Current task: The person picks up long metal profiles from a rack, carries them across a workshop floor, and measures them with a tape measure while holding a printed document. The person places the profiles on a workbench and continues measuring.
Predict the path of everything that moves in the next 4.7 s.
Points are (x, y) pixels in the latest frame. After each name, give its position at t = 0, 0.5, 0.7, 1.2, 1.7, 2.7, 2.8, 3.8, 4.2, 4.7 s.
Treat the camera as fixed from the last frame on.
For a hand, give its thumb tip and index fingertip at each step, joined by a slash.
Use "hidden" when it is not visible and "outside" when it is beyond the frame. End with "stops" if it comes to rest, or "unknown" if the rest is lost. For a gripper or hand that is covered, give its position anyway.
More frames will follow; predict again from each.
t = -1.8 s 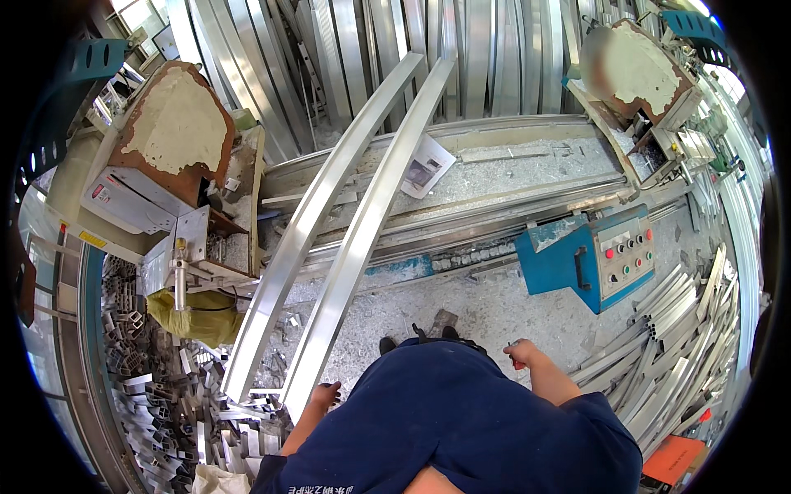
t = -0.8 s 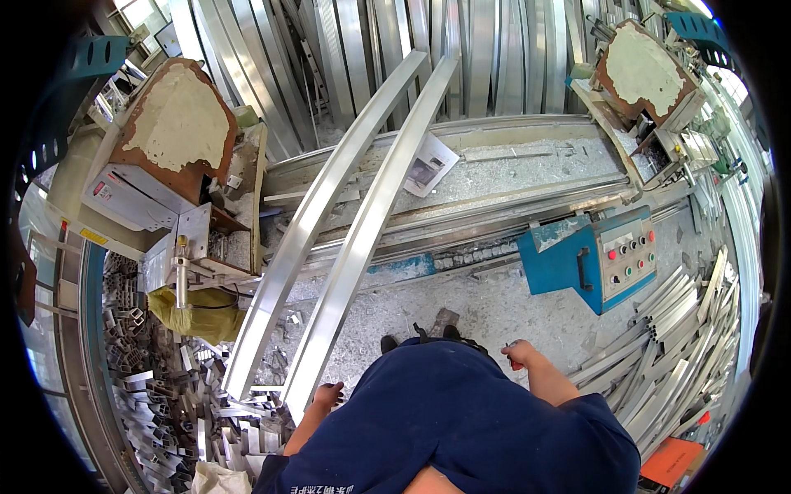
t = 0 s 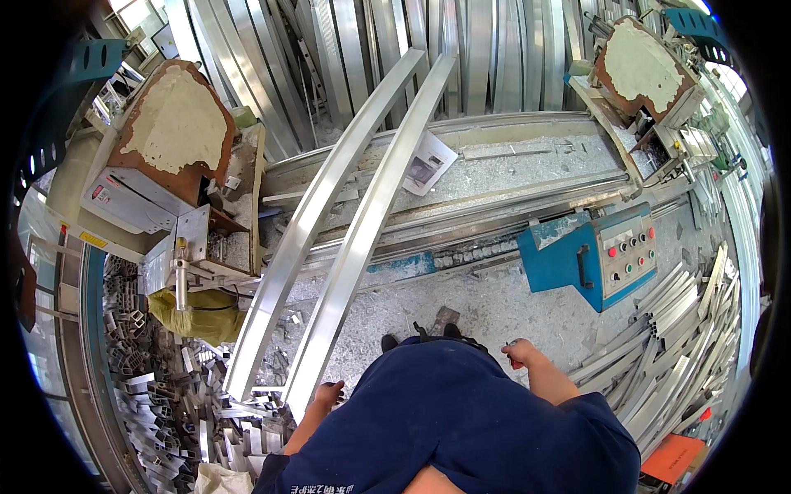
red tape measure: (515, 363) (516, 363) (516, 363) (532, 372) (516, 390) hidden hidden (496, 343) (422, 307) (488, 315)
right hand: (501, 351)/(507, 354) (501, 351)/(507, 353) (501, 351)/(508, 354) (519, 360)/(526, 365) (504, 384)/(516, 379) (497, 376)/(509, 368) (498, 374)/(510, 366) (483, 327)/(490, 322) (410, 322)/(424, 307) (478, 321)/(477, 315)

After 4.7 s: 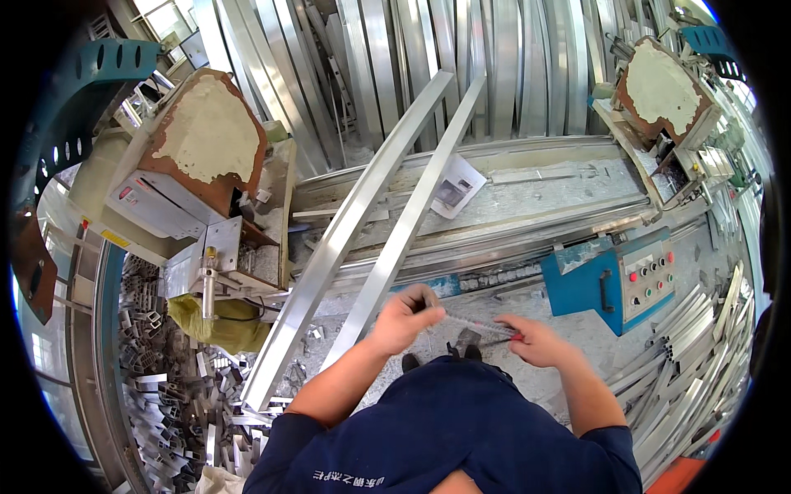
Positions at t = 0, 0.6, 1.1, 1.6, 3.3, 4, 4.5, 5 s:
red tape measure: (517, 337) (647, 336) (675, 320) (670, 329) (672, 360) (559, 402) (558, 396) (562, 394)
left hand: (444, 313)/(435, 312) (385, 357)/(374, 351) (357, 410)/(350, 414) (362, 393)/(356, 396) (363, 386)/(356, 390) (362, 407)/(356, 409) (361, 386)/(356, 389) (366, 398)/(364, 406)
right hand: (507, 343)/(506, 338) (673, 331)/(668, 310) (705, 351)/(712, 306) (690, 366)/(701, 327) (685, 326)/(685, 306) (552, 388)/(557, 394) stops

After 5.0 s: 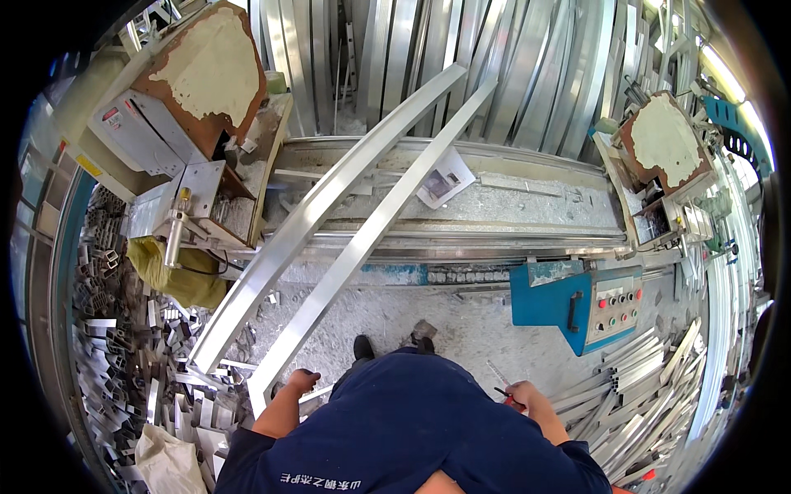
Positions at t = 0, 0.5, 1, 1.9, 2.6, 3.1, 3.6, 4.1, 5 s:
red tape measure: (514, 403) (508, 403) (509, 402) (508, 399) (509, 398) (507, 397) (499, 397) (504, 387) (457, 234)
left hand: (319, 375)/(315, 383) (323, 377)/(319, 385) (325, 373)/(323, 379) (326, 376)/(322, 383) (325, 375)/(320, 381) (326, 375)/(323, 383) (320, 376)/(317, 383) (322, 381)/(320, 388) (336, 352)/(327, 356)
right hand: (506, 390)/(508, 396) (502, 391)/(503, 396) (502, 391)/(502, 396) (503, 391)/(504, 394) (503, 391)/(505, 393) (501, 390)/(503, 394) (493, 388)/(494, 393) (496, 370)/(498, 378) (459, 222)/(467, 225)

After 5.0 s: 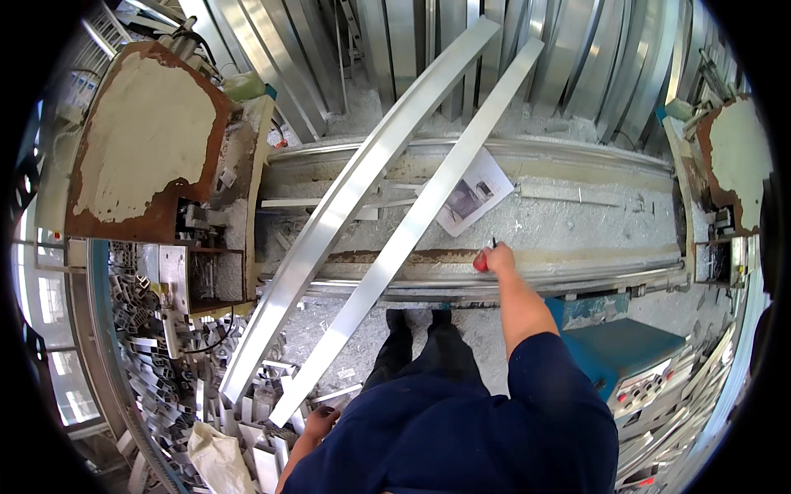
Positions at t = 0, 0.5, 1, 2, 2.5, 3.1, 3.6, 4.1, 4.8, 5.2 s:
curved aluminum profile: (415, 225) (415, 225) (415, 225) (415, 225) (415, 225) (415, 225) (415, 225) (415, 225) (415, 225) (436, 242)
red tape measure: (482, 261) (477, 231) (477, 231) (477, 231) (477, 231) (477, 231) (477, 231) (469, 235) (410, 305) (360, 356)
left hand: (337, 411)/(332, 409) (312, 371)/(311, 371) (319, 342)/(313, 337) unknown
right hand: (484, 248)/(495, 250) (699, 297)/(731, 246) unknown

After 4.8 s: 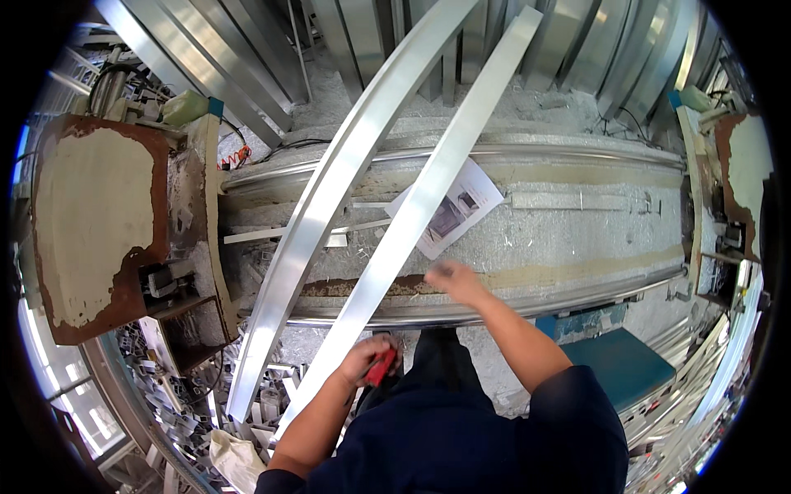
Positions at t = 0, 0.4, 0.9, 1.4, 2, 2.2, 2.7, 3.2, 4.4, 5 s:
curved aluminum profile: (408, 226) (422, 235) (430, 230) (430, 218) (399, 185) (405, 179) (410, 160) (387, 189) (568, 242) (581, 311)
red tape measure: (381, 366) (341, 395) hidden hidden hidden hidden (368, 278) (322, 360) hidden hidden
printed paper sheet: (456, 209) (456, 209) (456, 209) (449, 212) (497, 258) (501, 317) (470, 425) (459, 453) (523, 477) (575, 463)
left hand: (382, 342)/(396, 348) (342, 377)/(340, 372) (352, 348)/(330, 323) (356, 346)/(334, 325) (354, 340)/(330, 317) (377, 304)/(353, 273) (383, 270)/(367, 259) (352, 358)/(343, 345) (484, 464)/(484, 449) (569, 445)/(568, 432)
right hand: (429, 280)/(434, 267) (435, 218)/(428, 215) (420, 224)/(424, 222) (482, 192)/(504, 184) (532, 286)/(535, 283) (531, 348)/(534, 346) (478, 457)/(479, 455) (455, 477)/(454, 476) (511, 492)/(509, 491) (565, 478)/(562, 478)

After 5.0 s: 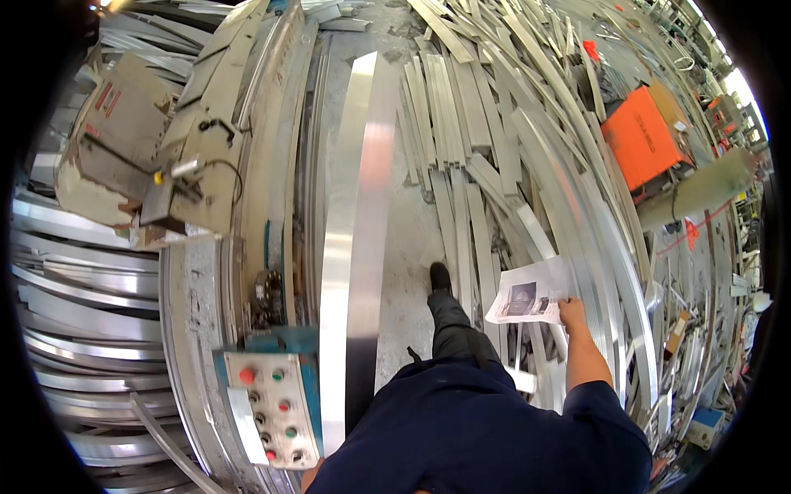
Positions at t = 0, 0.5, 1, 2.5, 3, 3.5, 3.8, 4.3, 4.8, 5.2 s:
curved aluminum profile: (351, 278) (324, 174) (293, 79) outside outside outside outside outside outside outside
printed paper sheet: (530, 294) (478, 147) (467, 102) (429, 4) outside outside outside outside outside outside
left hand: (337, 452)/(323, 448) (315, 315)/(301, 319) (275, 130)/(268, 142) outside outside outside outside outside outside outside
right hand: (561, 302)/(564, 301) (508, 147)/(510, 149) (492, 100)/(498, 103) outside/(443, 2) outside outside outside outside outside outside

